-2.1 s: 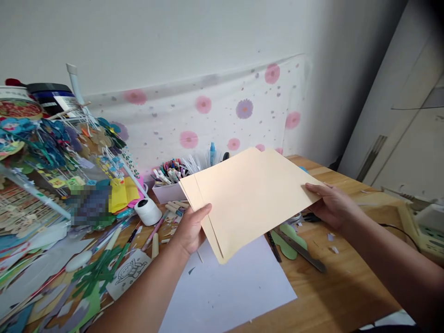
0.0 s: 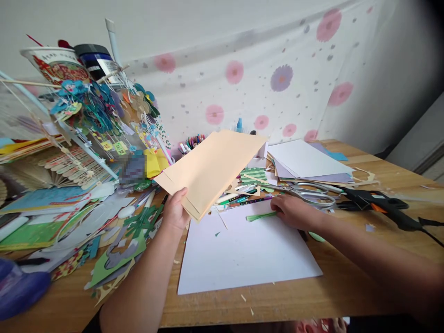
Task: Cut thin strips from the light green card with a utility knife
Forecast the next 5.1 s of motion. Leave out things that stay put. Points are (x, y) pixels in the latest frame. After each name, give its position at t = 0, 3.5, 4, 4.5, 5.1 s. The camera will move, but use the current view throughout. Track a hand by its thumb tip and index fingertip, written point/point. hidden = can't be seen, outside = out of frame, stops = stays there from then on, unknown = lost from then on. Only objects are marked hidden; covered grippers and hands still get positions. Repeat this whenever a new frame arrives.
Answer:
stack of beige card sheets: (212, 169) (228, 178) (232, 184) (241, 191) (242, 191)
bunch of light green card strips: (262, 216) hidden (231, 190) stops
left hand: (188, 190)/(188, 183) (203, 195)/(204, 186) (211, 197)/(206, 187) (220, 202)/(215, 193) (218, 201)/(215, 191)

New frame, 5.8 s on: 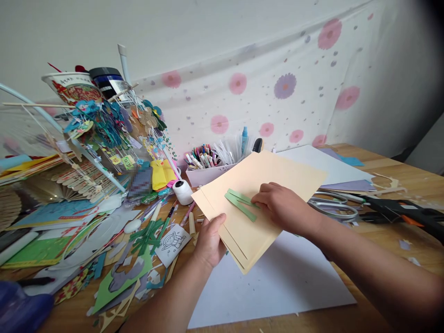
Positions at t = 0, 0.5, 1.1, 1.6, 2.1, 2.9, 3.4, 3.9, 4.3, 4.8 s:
bunch of light green card strips: (242, 204) (243, 204) (242, 205) (242, 205) (242, 205) (242, 204) (236, 210) (236, 213) (238, 218) (239, 228)
right hand: (259, 202)/(261, 212) (262, 203)/(266, 214) (263, 200)/(267, 211) (260, 199)/(258, 207) (252, 207)/(256, 206) (248, 215)/(253, 213) (250, 213)/(252, 222) (252, 217)/(248, 222) (258, 225)/(249, 227) (263, 226)/(257, 235)

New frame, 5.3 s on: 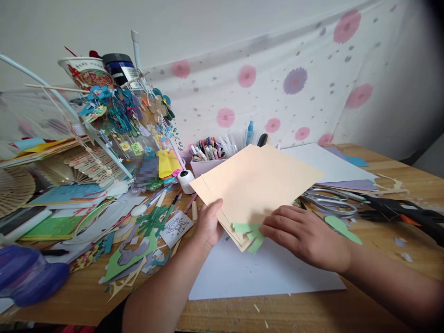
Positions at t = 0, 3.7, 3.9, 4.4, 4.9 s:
stack of beige card sheets: (254, 190) (318, 162) (319, 160) (324, 164) (324, 164)
bunch of light green card strips: (251, 235) (279, 245) (279, 245) (279, 245) (275, 251)
left hand: (225, 199)/(220, 188) (234, 202)/(234, 196) (234, 202)/(235, 197) (243, 215)/(247, 214) (264, 250)/(263, 237)
right hand: (276, 235)/(261, 230) (342, 165)/(341, 168) (341, 179)/(335, 175) (311, 227)/(296, 222) (288, 250)/(288, 254)

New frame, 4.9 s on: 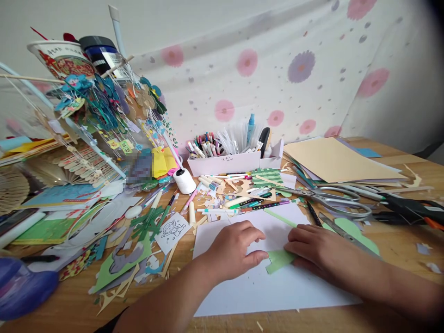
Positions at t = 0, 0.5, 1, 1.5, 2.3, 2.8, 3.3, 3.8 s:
bunch of light green card strips: (280, 260) (283, 252) (282, 253) (281, 252) (274, 249) (273, 251) (271, 251) (271, 248)
left hand: (267, 259)/(266, 243) (265, 259)/(263, 253) (261, 253)/(263, 247) (260, 255)/(262, 247) (259, 256)/(260, 241) (259, 254)/(258, 252) (258, 254)/(261, 250) (256, 249)/(255, 250)
right hand: (294, 258)/(294, 261) (291, 230)/(290, 231) (298, 230)/(301, 240) (302, 240)/(286, 236) (293, 254)/(279, 250) (289, 255)/(288, 256) (290, 254)/(281, 252) (289, 249)/(290, 252)

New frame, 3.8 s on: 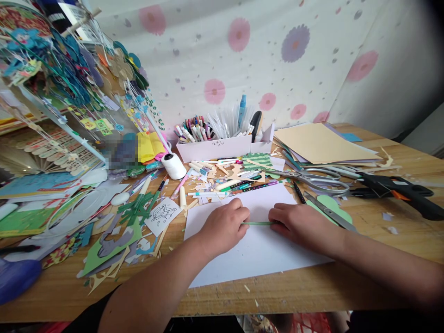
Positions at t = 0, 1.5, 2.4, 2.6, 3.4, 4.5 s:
left hand: (245, 226)/(243, 227) (237, 221)/(236, 228) (238, 221)/(239, 227) (238, 222)/(239, 229) (238, 222)/(237, 229) (244, 220)/(242, 227)

